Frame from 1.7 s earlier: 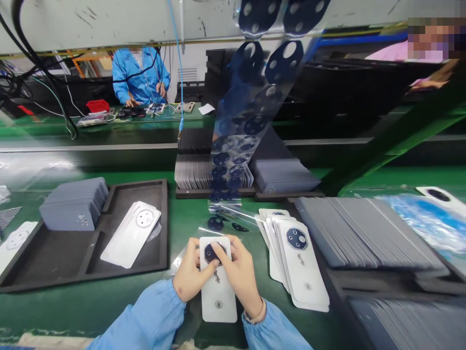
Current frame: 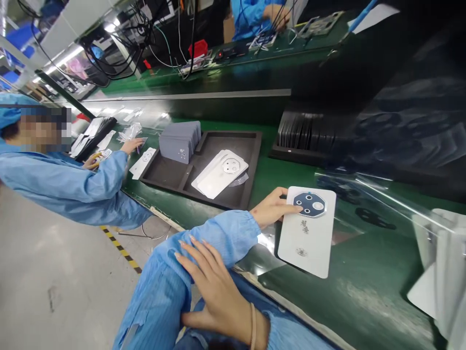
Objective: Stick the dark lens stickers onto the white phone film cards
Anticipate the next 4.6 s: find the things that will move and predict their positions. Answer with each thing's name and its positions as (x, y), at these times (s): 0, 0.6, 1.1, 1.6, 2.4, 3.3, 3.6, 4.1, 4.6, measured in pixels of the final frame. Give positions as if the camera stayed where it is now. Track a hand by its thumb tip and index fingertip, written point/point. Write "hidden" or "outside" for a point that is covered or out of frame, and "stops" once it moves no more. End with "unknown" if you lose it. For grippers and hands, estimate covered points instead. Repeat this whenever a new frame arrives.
white phone film card with dark lens sticker: (307, 229) (311, 235) (312, 233) (306, 230) outside outside stops
white phone film card: (222, 175) (222, 175) (222, 175) (222, 175) (218, 166) (252, 176) (279, 208) (332, 212) (312, 206)
dark round lens sticker: hidden hidden hidden hidden hidden hidden hidden (436, 184) (388, 195)
left hand: (305, 210)/(292, 198) (315, 220)/(298, 204) (317, 232)/(298, 207) (309, 216)/(292, 204) (235, 165)/(213, 153) (267, 168)/(250, 146) (292, 171)/(304, 177) (345, 170)/(360, 179) (312, 179)/(346, 180)
right hand: (179, 312)/(175, 255) (191, 289)/(179, 250) (197, 289)/(181, 251) unknown

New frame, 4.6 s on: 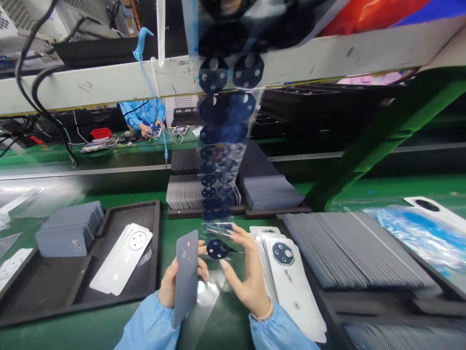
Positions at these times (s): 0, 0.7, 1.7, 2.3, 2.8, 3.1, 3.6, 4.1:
white phone film card: (186, 276) (208, 287) (210, 284) (209, 284) (210, 285) (210, 285) (216, 288) (208, 290)
dark round lens sticker: (217, 249) (214, 262) (216, 259) (215, 259) (215, 260) (215, 260) (217, 262) (209, 260)
left hand: (177, 255)/(203, 242) (210, 256)/(200, 249) (203, 256)/(205, 248) (203, 255)/(205, 248) (203, 257)/(205, 249) (206, 259)/(206, 250) (218, 271)/(204, 255) (205, 258)/(198, 251)
right hand: (222, 256)/(227, 236) (214, 258)/(220, 261) (217, 257)/(222, 258) (216, 256)/(222, 257) (216, 255)/(222, 258) (216, 256)/(221, 260) (215, 258)/(230, 244) (214, 261)/(216, 240)

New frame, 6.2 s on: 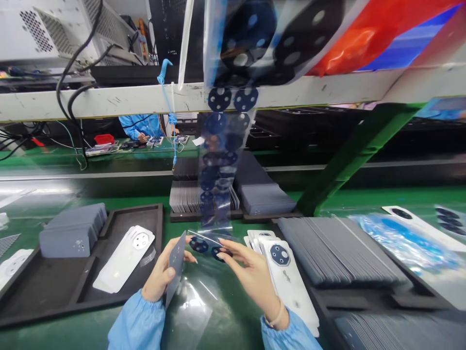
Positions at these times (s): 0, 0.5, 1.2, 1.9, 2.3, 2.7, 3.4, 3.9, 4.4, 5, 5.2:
white phone film card: (175, 268) (177, 270) (179, 270) (176, 267) (175, 267) (185, 268) (209, 283) stops
dark round lens sticker: (220, 254) (219, 255) (209, 255) (207, 259) stops
left hand: (171, 266)/(187, 238) (169, 262)/(191, 243) (166, 251)/(191, 243) (167, 245)/(185, 239) (168, 245)/(183, 237) (202, 265)/(177, 246) (199, 254)/(199, 244) stops
right hand: (220, 253)/(218, 241) (223, 256)/(218, 243) (229, 265)/(216, 254) (223, 270)/(215, 257) (217, 273)/(205, 273) (210, 257)/(216, 256) stops

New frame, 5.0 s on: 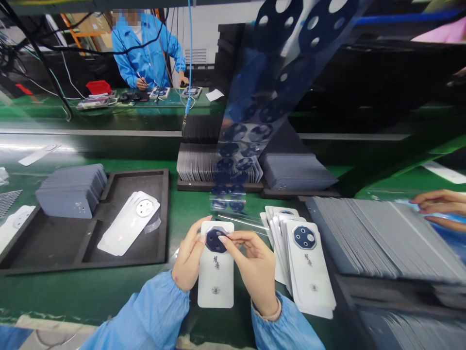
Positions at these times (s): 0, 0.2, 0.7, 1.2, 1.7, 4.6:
white phone film card: (216, 264) (216, 265) (216, 264) (216, 263) (219, 262) (302, 263)
dark round lens sticker: (217, 239) (217, 239) (217, 239) (216, 239) (218, 238) (300, 246)
left hand: (206, 232)/(209, 218) (207, 232)/(209, 218) (207, 233)/(210, 219) (206, 232)/(210, 218) (218, 240)/(210, 220) (254, 264)/(259, 272)
right hand: (223, 237)/(229, 238) (224, 237)/(229, 238) (223, 236)/(229, 237) (223, 236)/(228, 237) (222, 236)/(239, 229) (290, 255)/(308, 237)

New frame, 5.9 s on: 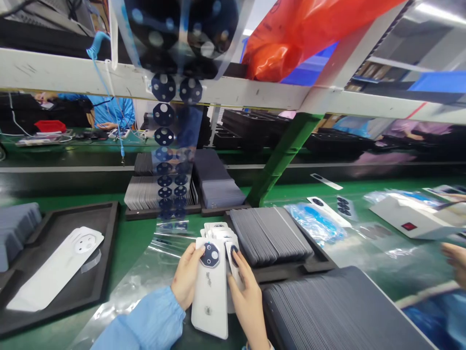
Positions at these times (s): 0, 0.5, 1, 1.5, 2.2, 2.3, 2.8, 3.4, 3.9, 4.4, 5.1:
white phone film card: (211, 287) (210, 291) (214, 293) (219, 280) hidden hidden hidden hidden hidden hidden hidden
white phone film card: (58, 269) (58, 269) (58, 269) (58, 269) (58, 269) (58, 269) (58, 269) (69, 265) (87, 267) (144, 258) (145, 253)
dark round lens sticker: hidden hidden hidden hidden hidden hidden hidden hidden hidden (165, 241) (175, 244)
clear strip of dark lens stickers: (175, 156) (175, 156) (175, 156) (175, 156) (175, 156) (175, 156) (175, 156) (175, 156) (174, 160) (170, 157) (162, 164)
left hand: (209, 245)/(209, 247) (210, 249)/(208, 251) (215, 254)/(208, 254) (215, 250)/(216, 243) (211, 280)/(211, 264) (186, 280)/(189, 262) (75, 262)/(87, 250) (81, 267)/(69, 250) (98, 254)/(103, 244) (147, 237)/(152, 242) (145, 239)/(145, 236)
right hand: (231, 272)/(233, 252) (229, 272)/(231, 253) (229, 273)/(232, 253) (237, 279)/(236, 255) (221, 268)/(227, 246) (221, 264)/(229, 244) (223, 259)/(228, 243) (181, 279)/(194, 245) (170, 246)/(161, 234) (171, 246)/(165, 239) (171, 247)/(180, 246)

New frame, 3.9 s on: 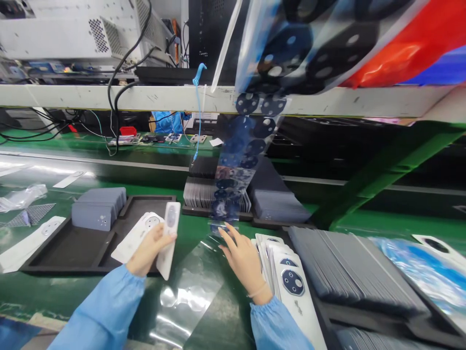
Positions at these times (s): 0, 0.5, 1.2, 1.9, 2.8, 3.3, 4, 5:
white phone film card: (168, 240) (209, 247) (207, 243) (222, 264) (223, 265) (224, 268) stops
dark round lens sticker: hidden (225, 238) (235, 243) (224, 245) (228, 248) (227, 248) (227, 248) (224, 251)
left hand: (177, 232)/(175, 226) (212, 230)/(213, 235) (208, 231)/(204, 228) (216, 248)/(212, 237) (220, 250)/(217, 240) (222, 252)/(218, 240) (221, 253)/(219, 240) (225, 256)/(216, 245)
right hand: (226, 243)/(218, 230) (231, 243)/(224, 235) (233, 244)/(240, 246) (227, 245)/(242, 236) (228, 246)/(230, 247) (226, 246)/(228, 247) (226, 246)/(229, 247) (223, 247)/(234, 235)

